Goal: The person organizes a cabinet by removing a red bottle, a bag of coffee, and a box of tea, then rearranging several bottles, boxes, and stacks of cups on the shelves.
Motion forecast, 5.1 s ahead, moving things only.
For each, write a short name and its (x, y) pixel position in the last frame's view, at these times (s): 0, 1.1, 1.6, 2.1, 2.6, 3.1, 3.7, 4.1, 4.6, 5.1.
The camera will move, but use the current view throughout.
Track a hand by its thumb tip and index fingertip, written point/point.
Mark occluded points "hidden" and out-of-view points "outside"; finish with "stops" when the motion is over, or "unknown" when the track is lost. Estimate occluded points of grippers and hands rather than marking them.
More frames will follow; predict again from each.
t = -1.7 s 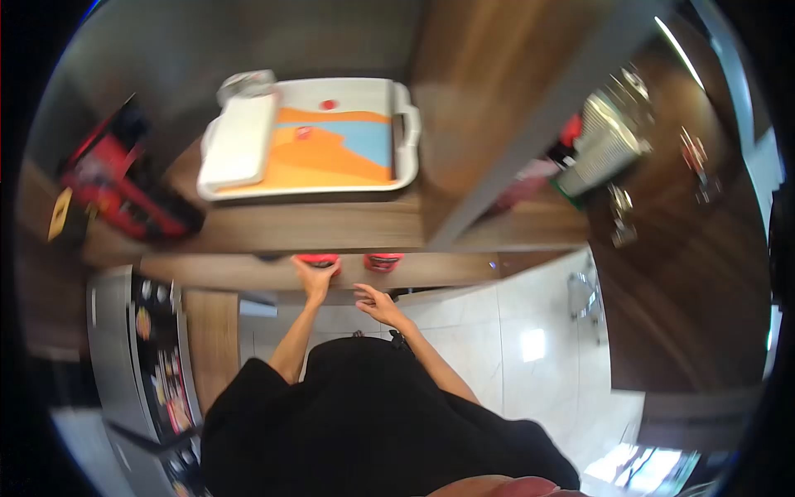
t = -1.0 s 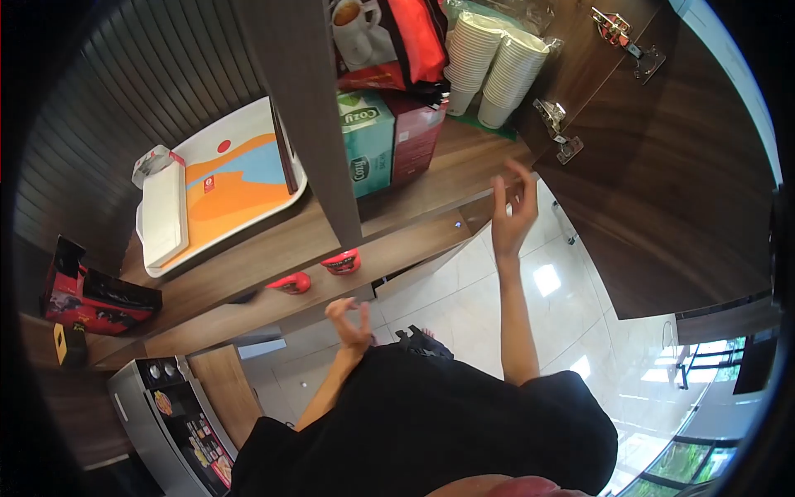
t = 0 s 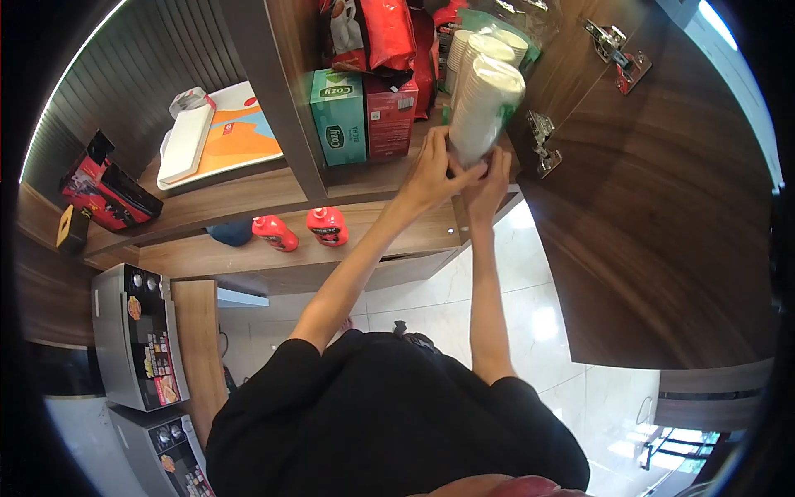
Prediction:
narrow pack of paper cups: (482, 102) (387, 238) (372, 232) (366, 225) stops
loose bag of paper cups: (507, 43) (507, 43) (507, 43) (507, 43) (507, 43) (482, 76) (505, 251) (436, 271) (415, 222) hidden
left hand: (483, 171)/(454, 129) (394, 279)/(379, 256) (377, 262)/(373, 255) (426, 220)/(431, 206) (444, 163)/(437, 152) (441, 160)/(438, 146) (439, 270)/(435, 220) (417, 275)/(415, 250) (406, 275)/(388, 241) (440, 186)/(441, 185)
right hand: (451, 156)/(483, 145) (386, 269)/(390, 261) (369, 253)/(391, 228) (461, 186)/(477, 165) (471, 109)/(511, 101) (457, 115)/(489, 109) (466, 295)/(489, 270) (416, 292)/(430, 279) (400, 242)/(420, 229) (448, 224)/(435, 213)

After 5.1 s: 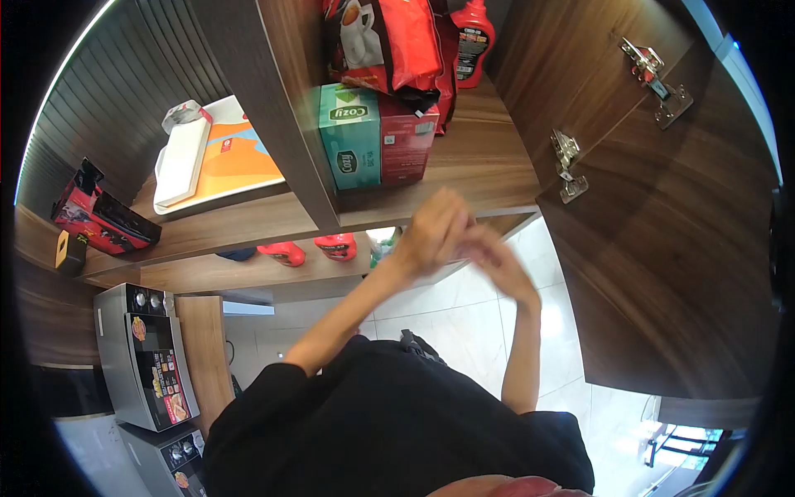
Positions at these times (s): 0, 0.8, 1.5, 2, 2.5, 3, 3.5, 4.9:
red chili sauce bottle: (471, 45) (476, 32) (474, 54) (475, 47) (488, 90) (498, 298) (320, 355) (196, 368)
left hand: (464, 219)/(464, 216) (481, 167)/(472, 187) (483, 185)/(469, 188) (479, 181)/(466, 186) (472, 173)/(459, 167) (495, 319)/(469, 267) (352, 360)/(300, 353) (228, 376)/(221, 382)
right hand: (469, 255)/(456, 243) (451, 80)/(474, 65) (463, 125)/(475, 115) (450, 82)/(481, 64) (460, 123)/(501, 97) (459, 294)/(477, 272) (350, 387)/(329, 358) (232, 372)/(224, 358)

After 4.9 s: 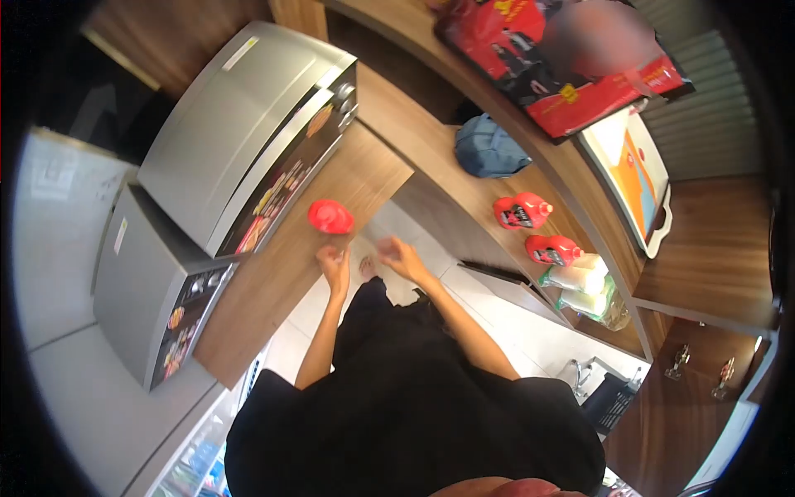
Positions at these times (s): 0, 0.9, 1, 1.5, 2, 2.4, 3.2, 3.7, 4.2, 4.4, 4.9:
red Cozy tea box: (678, 306) (678, 306) (678, 306) (678, 306) (677, 301) (679, 303) (681, 317) (679, 326) (677, 338) stops
left hand: (348, 248)/(330, 245) (596, 344)/(600, 331) (627, 349)/(637, 341) (658, 321)/(657, 319) (657, 320)/(656, 318) (657, 322)/(655, 319) (666, 327)/(659, 323) (664, 331)/(658, 324) (659, 340)/(657, 320) (660, 343)/(661, 319) (653, 365)/(676, 328)
right hand: (380, 261)/(381, 239) (590, 340)/(597, 338) (629, 350)/(634, 350) (665, 306)/(669, 301) (655, 314)/(677, 294) (654, 317)/(678, 300) (653, 326)/(679, 307) (655, 328)/(677, 316) (655, 342)/(676, 331) (653, 342)/(674, 330) (636, 340)/(657, 322)

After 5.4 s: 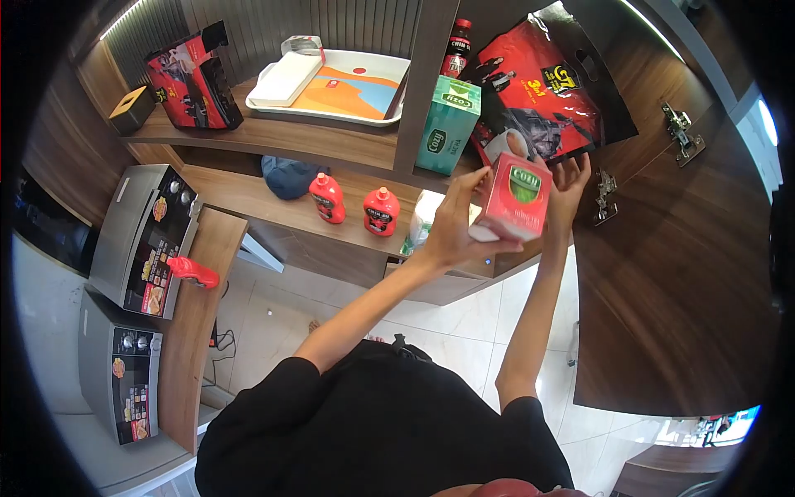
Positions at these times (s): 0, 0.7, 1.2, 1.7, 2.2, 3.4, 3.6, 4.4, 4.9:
red Cozy tea box: (514, 199) (399, 257) (358, 256) (252, 324) (181, 401) (165, 408) stops
red and black G7 coffee bag: (547, 97) (546, 140) (561, 265) (360, 280) (185, 341) (168, 349) stops
green Cozy tea box: (448, 125) (448, 125) (448, 125) (448, 125) (448, 125) (448, 125) (448, 125) (451, 141) (311, 199)
left hand: (517, 249)/(487, 169) (424, 295)/(374, 230) (385, 289)/(360, 258) (259, 323)/(252, 325) (185, 390)/(181, 403) (224, 384)/(223, 385) (250, 364)/(248, 361) (388, 257)/(379, 237) (330, 251)/(320, 232)
right hand: (540, 162)/(581, 147) (578, 200)/(584, 204) (591, 329)/(601, 325) (446, 284)/(456, 266) (197, 326)/(192, 320) (201, 335)/(194, 318) (237, 312)/(235, 301) (432, 175)/(474, 137) (331, 235)/(334, 194)

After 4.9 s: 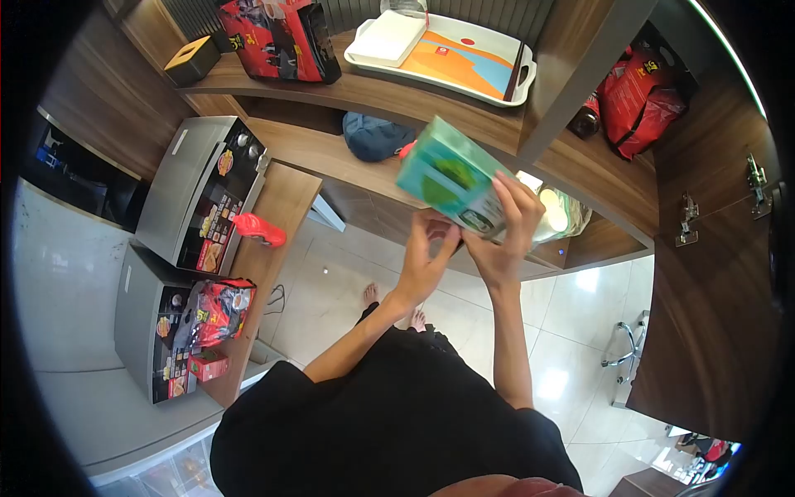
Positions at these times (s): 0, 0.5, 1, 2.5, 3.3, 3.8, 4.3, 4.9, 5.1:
green Cozy tea box: (457, 180) (419, 83) (428, 86) stops
dark soy sauce bottle with red cap: (586, 117) hidden hidden (366, 61) (341, 40) (347, 40) stops
left hand: (459, 234)/(445, 212) (415, 208)/(406, 195) (413, 219)/(408, 201) (387, 98)/(356, 64) (356, 79)/(318, 59) (526, 200)/(534, 191) (589, 133)/(582, 115) (588, 129)/(574, 115) (587, 125)/(570, 109)
right hand: (466, 219)/(491, 181) (419, 123)/(414, 104) (604, 122)/(617, 122) (361, 121)/(389, 70) (428, 192)/(432, 186) (584, 155)/(600, 139) (566, 89)/(581, 84) (563, 85)/(571, 80) (563, 100)/(577, 85)

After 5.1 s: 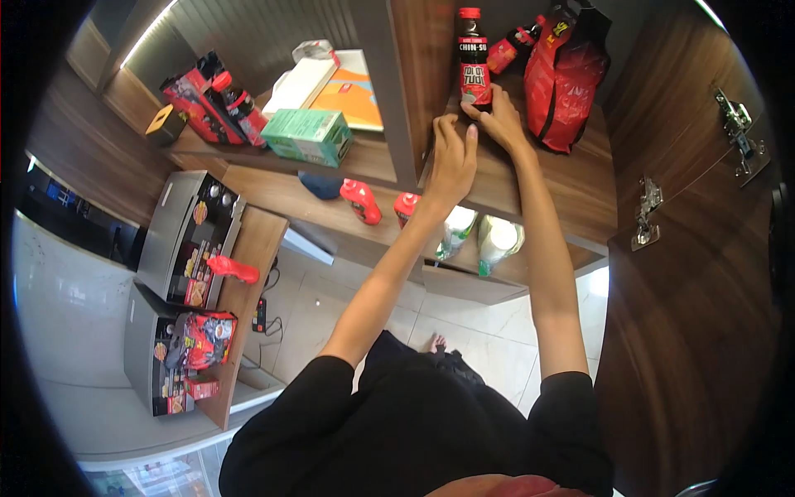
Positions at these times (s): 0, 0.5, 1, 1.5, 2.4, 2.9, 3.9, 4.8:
dark soy sauce bottle with red cap: (473, 62) (480, 166) (333, 139) (353, 108) stops
dark sauce bottle with red cap: (511, 48) (511, 48) (511, 48) (511, 48) (501, 52) (487, 63) (466, 55) (470, 56)
left hand: (475, 127)/(457, 114) (485, 208)/(454, 170) (365, 162)/(334, 152) (383, 140)/(347, 129) (374, 185)/(365, 169) stops
right hand: (463, 105)/(487, 83) (467, 220)/(483, 186) (487, 133)/(497, 106) (481, 91)/(510, 76) (481, 63)/(504, 61) (477, 60)/(483, 66) (453, 74)/(475, 52) (453, 80)/(468, 60)

